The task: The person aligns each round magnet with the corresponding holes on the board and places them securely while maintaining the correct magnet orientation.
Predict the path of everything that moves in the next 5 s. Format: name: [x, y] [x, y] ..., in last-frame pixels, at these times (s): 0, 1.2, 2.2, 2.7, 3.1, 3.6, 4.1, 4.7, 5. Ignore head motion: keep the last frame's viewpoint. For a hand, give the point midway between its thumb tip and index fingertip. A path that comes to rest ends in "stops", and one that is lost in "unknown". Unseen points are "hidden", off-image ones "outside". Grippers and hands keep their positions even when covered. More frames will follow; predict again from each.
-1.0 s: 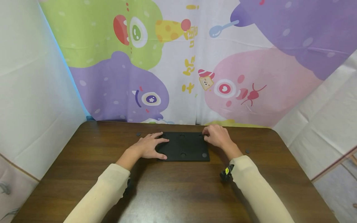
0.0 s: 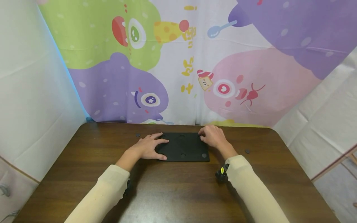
right hand: [197, 134] [197, 136] [197, 135] [199, 135] [201, 137] [202, 138] [205, 139] [209, 141] [211, 141]

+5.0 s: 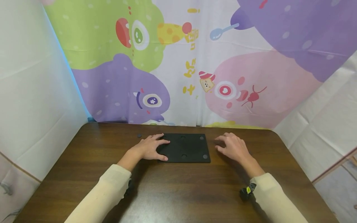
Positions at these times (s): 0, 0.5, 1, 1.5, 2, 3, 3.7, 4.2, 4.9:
right hand: [212, 142] [217, 142] [223, 142] [228, 142] [233, 142] [238, 147] [241, 150] stops

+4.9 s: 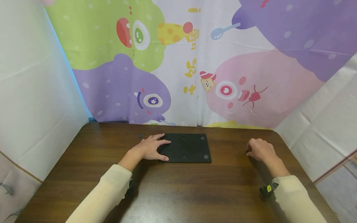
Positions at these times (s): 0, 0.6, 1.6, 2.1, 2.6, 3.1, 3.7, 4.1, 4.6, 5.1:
small round gray magnet: [248, 152] [246, 151] [241, 150] [237, 147] [233, 146] [230, 145] [225, 143] [222, 143] [218, 143] [214, 141]
right hand: [243, 152] [241, 150] [236, 149] [232, 147] [228, 146] [225, 145] [221, 143] [218, 142] [214, 142] [210, 141]

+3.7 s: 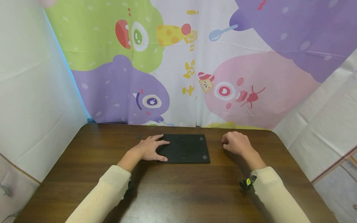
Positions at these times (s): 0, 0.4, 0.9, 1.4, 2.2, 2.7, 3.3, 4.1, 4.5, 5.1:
small round gray magnet: [224, 144] [221, 144] [217, 143] [213, 141] [206, 140] [202, 140] [197, 139] [192, 138] [189, 137] [185, 137]
right hand: [220, 143] [217, 143] [213, 142] [209, 141] [203, 139] [199, 139] [194, 138] [189, 137] [187, 136] [182, 136]

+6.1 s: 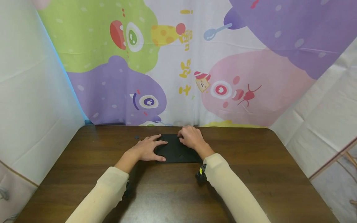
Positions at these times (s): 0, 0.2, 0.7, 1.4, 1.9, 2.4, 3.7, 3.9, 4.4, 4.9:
left hand: [166, 149] [166, 149] [166, 149] [166, 149] [166, 149] [165, 146] [157, 143] [156, 143] [153, 145] [153, 147]
right hand: [177, 136] [178, 136] [178, 136] [177, 137] [176, 137] [176, 135] [181, 139] [183, 140] [186, 140] [187, 142]

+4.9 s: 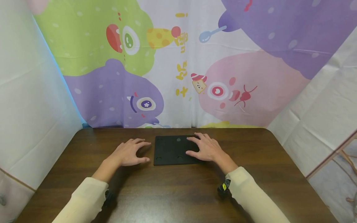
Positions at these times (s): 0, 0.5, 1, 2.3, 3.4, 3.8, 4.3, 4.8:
left hand: [151, 149] [148, 152] [145, 154] [140, 161] stops

